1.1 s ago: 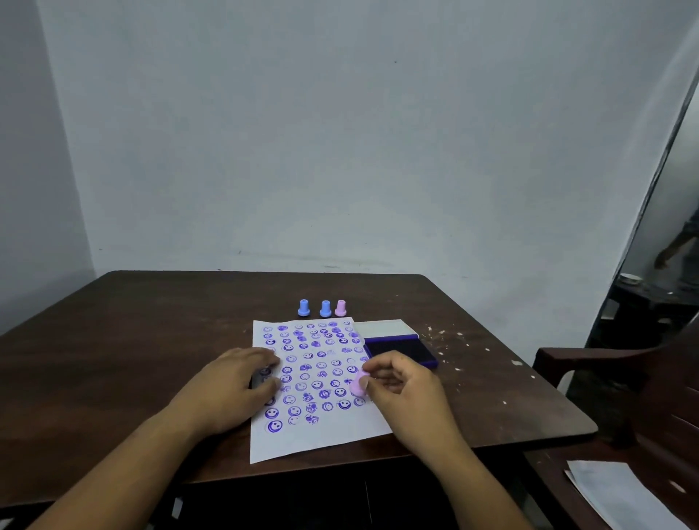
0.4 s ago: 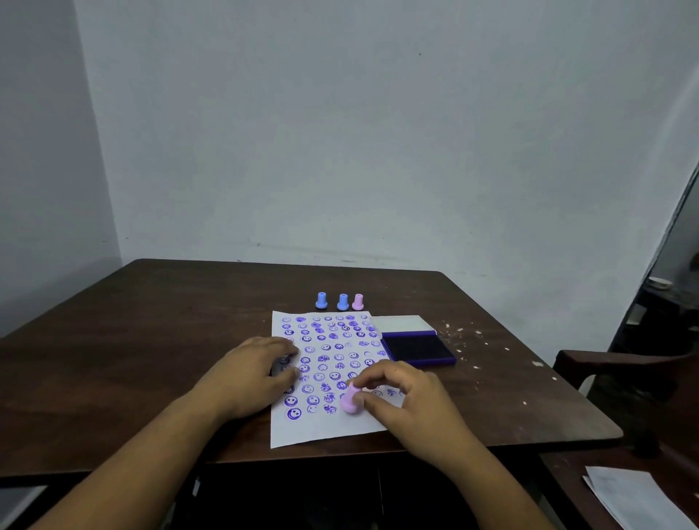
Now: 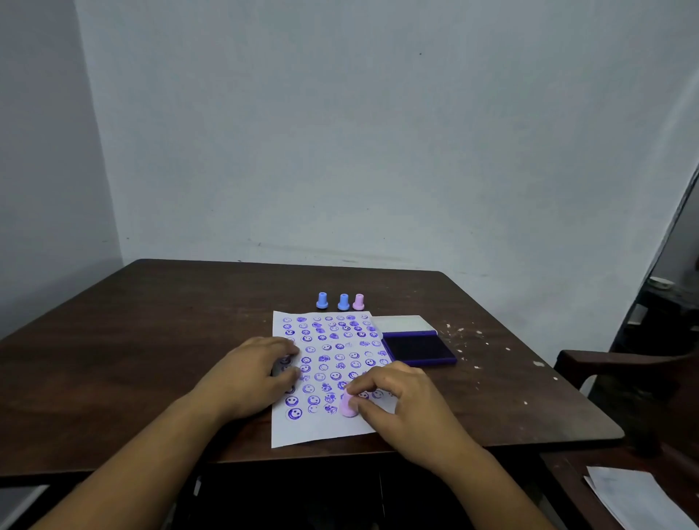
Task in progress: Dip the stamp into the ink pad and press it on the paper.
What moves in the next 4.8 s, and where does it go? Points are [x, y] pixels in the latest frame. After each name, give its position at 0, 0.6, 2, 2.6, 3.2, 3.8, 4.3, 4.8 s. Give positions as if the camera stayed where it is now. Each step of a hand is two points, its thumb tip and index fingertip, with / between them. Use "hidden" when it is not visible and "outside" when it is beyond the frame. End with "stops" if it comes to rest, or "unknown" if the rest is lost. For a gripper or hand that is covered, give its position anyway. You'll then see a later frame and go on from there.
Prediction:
small pink stamp: [348, 405] [349, 406] [319, 292] [300, 294] [306, 301] stops
right hand: [350, 401]/[349, 393] [350, 401]/[349, 393] [324, 290]/[318, 285] [302, 291]/[295, 281] [305, 301]/[299, 298] [349, 279]/[322, 277] [416, 318]/[407, 317] [414, 317]/[408, 321]

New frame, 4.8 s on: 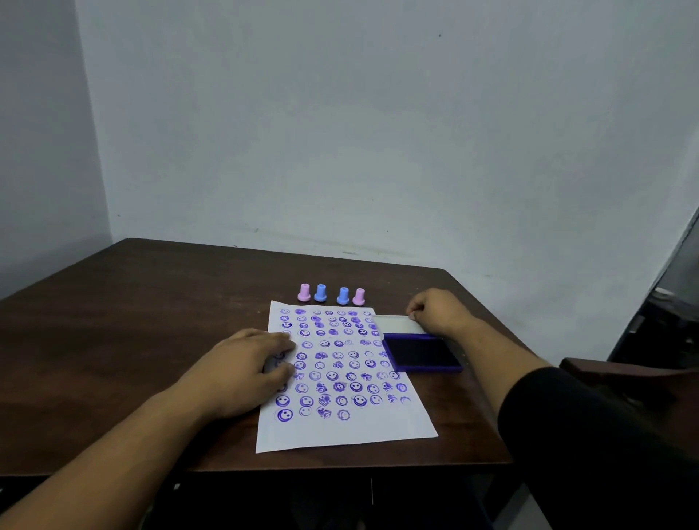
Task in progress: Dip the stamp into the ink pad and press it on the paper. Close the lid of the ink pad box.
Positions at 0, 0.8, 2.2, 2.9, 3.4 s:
purple ink pad box with hinged lid: [418, 348] [381, 327] [382, 335] [356, 342] [333, 367]
left hand: [292, 361]/[297, 332] [293, 360]/[298, 332] [293, 360]/[299, 333] [290, 360]/[294, 331] [280, 350]/[295, 329]
right hand: [417, 316]/[410, 320] [409, 287]/[400, 289] [387, 354]/[392, 313] [370, 366]/[379, 324] [350, 394]/[354, 347]

